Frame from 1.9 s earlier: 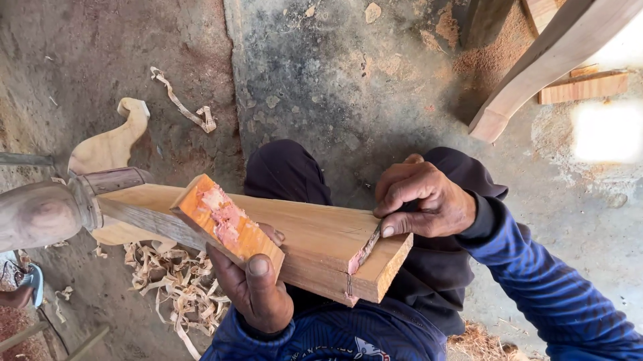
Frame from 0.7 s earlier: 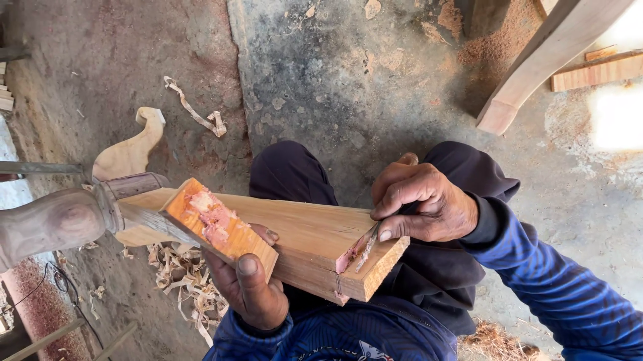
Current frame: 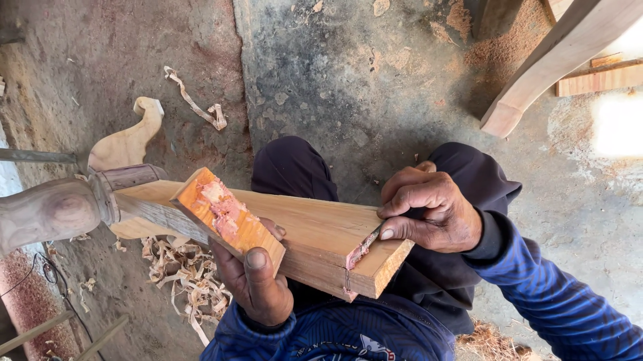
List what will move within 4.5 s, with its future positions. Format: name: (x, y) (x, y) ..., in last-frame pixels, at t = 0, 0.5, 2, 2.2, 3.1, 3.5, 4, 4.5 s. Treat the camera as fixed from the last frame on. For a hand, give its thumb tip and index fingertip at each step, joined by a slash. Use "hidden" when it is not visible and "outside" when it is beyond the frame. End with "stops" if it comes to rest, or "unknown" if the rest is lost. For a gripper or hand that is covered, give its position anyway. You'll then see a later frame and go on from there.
small wooden block with pink putty: (228, 221) (231, 217) (229, 220) (229, 227) (287, 252) (290, 267) (290, 274) (276, 262)
narrow chisel with orange handle: (387, 220) (394, 219) (396, 213) (401, 216) (349, 245) (361, 253) (357, 268) (357, 303)
left hand: (257, 254)/(240, 211) (259, 253)/(240, 211) (256, 257)/(235, 211) (257, 261)/(247, 223) (224, 283)/(308, 237) (247, 264)/(302, 269) (251, 270)/(304, 274) (228, 270)/(288, 264)
right hand: (383, 239)/(387, 221) (393, 238)/(397, 221) (395, 225)/(402, 211) (399, 230)/(406, 216) (350, 254)/(362, 247) (358, 260)/(380, 264) (357, 277)/(370, 280) (359, 308)/(376, 309)

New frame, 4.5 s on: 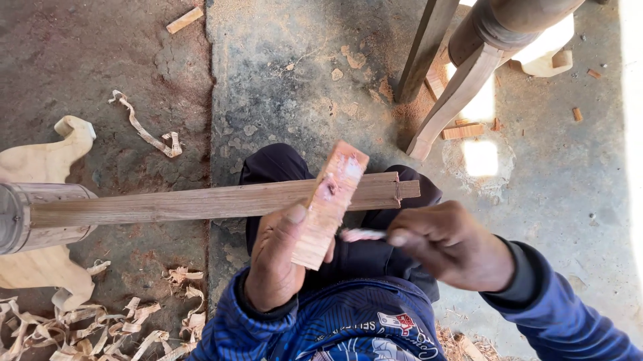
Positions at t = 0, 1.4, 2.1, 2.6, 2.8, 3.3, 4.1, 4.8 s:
small wooden block with pink putty: (330, 206) (241, 181) (239, 184) (257, 176) (261, 172) (263, 171) (272, 166) (272, 167)
narrow chisel with orange handle: (394, 238) (386, 197) (386, 193) (386, 190) (389, 187) (392, 172) (392, 187) (392, 180)
left hand: (291, 211)/(332, 215) (270, 216)/(269, 202) (272, 220)/(271, 209) (293, 209)/(277, 201) (295, 204)/(273, 193) (297, 199)/(271, 192) (304, 194)/(284, 189) (307, 192)/(273, 181)
right hand: (400, 235)/(407, 242) (388, 202)/(388, 196) (388, 201)/(389, 191) (388, 201)/(391, 187) (390, 196)/(394, 184) (391, 188)/(393, 175) (394, 198)/(396, 187) (392, 192)/(396, 183)

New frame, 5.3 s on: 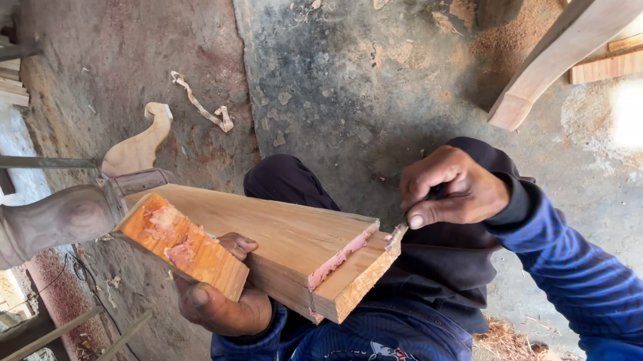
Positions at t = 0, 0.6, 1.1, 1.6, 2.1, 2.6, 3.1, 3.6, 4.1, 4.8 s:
small wooden block with pink putty: (182, 246) (169, 243) (163, 246) (161, 248) (154, 251) (153, 252) (151, 251) (154, 251) (154, 251) (149, 248)
narrow chisel with orange handle: (411, 217) (387, 206) (370, 202) (375, 210) (366, 204) (382, 208) (390, 219) (385, 221) (388, 225) (397, 205)
left hand: (199, 291)/(223, 247) (184, 291)/(212, 244) (181, 291)/(213, 247) (179, 298)/(209, 251) (173, 305)/(204, 255) (171, 303)/(200, 255) (169, 304)/(199, 255) (172, 301)/(200, 252) (171, 303)/(194, 251) (168, 297)/(190, 252)
right hand: (410, 223)/(415, 213) (389, 215)/(393, 204) (370, 203)/(378, 200) (379, 218)/(380, 210) (370, 210)/(368, 199) (382, 220)/(388, 207) (381, 230)/(390, 220) (381, 228)/(369, 213) (382, 234)/(374, 222) (387, 223)/(379, 209)

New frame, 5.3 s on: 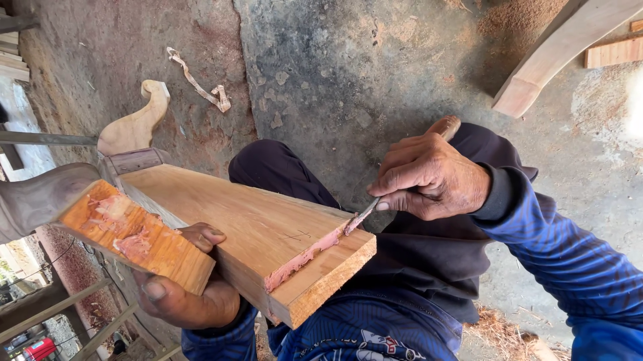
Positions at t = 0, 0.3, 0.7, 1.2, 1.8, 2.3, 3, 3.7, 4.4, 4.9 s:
small wooden block with pink putty: (137, 238) (138, 237) (140, 242) (144, 237) (146, 238) (135, 243) (129, 246) (122, 246) stops
narrow chisel with orange handle: (388, 193) (380, 192) (389, 195) (391, 201) (376, 205) (374, 197) (397, 189) (386, 204) (389, 223) (383, 222)
left hand: (151, 286)/(182, 237) (152, 288)/(179, 237) (155, 290)/(184, 240) (160, 287)/(184, 239) (158, 292)/(191, 239) (155, 296)/(193, 243) (148, 300)/(185, 245) (142, 300)/(180, 246) stops
right hand: (383, 208)/(374, 195) (375, 208)/(366, 196) (383, 210)/(373, 197) (387, 211)/(371, 197) (367, 228)/(364, 210) (369, 222)/(365, 203) (386, 207)/(386, 190) (376, 218)/(377, 204) (387, 220)/(386, 226) (378, 221)/(378, 223)

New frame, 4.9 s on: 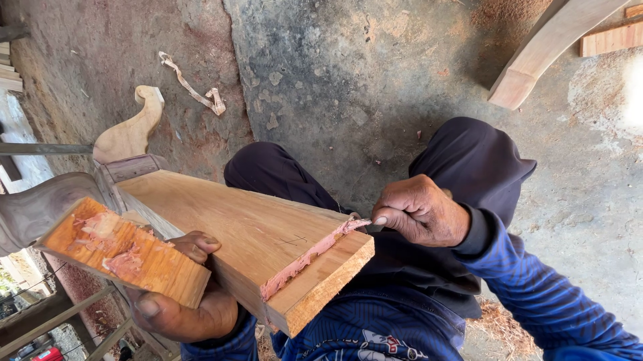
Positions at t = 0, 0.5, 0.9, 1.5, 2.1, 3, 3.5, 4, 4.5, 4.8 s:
narrow chisel with orange handle: (384, 220) (385, 218) (380, 221) (363, 209) (373, 216) (375, 214) (387, 204) (396, 168) (381, 158) (371, 154)
right hand: (379, 220)/(379, 221) (383, 214)/(386, 231) (378, 223)/(369, 222) (364, 216)/(358, 207) (378, 212)/(387, 229) (372, 210)/(384, 222) (386, 207)/(383, 207) (387, 213)/(383, 190) (372, 211)/(368, 189) (363, 215)/(359, 192)

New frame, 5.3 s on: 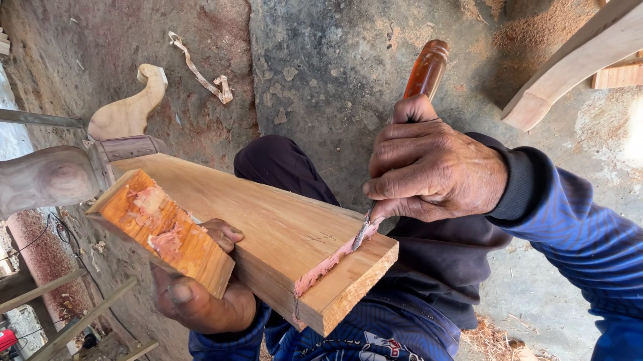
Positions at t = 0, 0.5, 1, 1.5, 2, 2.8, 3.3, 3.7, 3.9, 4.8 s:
small wooden block with pink putty: (162, 233) (186, 230) (183, 236) (232, 305) (265, 310) (261, 300) (169, 259) (173, 257) (173, 253) (183, 237)
narrow chisel with orange handle: (394, 160) (374, 179) (503, 269) (293, 359) outside (365, 352) (459, 342) (433, 332) (426, 304) (425, 264)
left hand: (176, 297)/(204, 236) (198, 286)/(204, 218) (187, 299)/(204, 221) (182, 327)/(252, 285) (223, 296)/(272, 302) (212, 312)/(273, 282) (163, 318)/(197, 237) (176, 313)/(199, 232) (179, 312)/(199, 229) (190, 297)/(205, 216)
right hand: (377, 224)/(373, 201) (360, 248)/(355, 221) (596, 254)/(579, 225) (298, 360)/(289, 351) (312, 357)/(283, 352) (368, 347)/(365, 344) (477, 335)/(467, 324) (442, 331)/(431, 314) (428, 305)/(424, 293) (419, 261)/(422, 265)

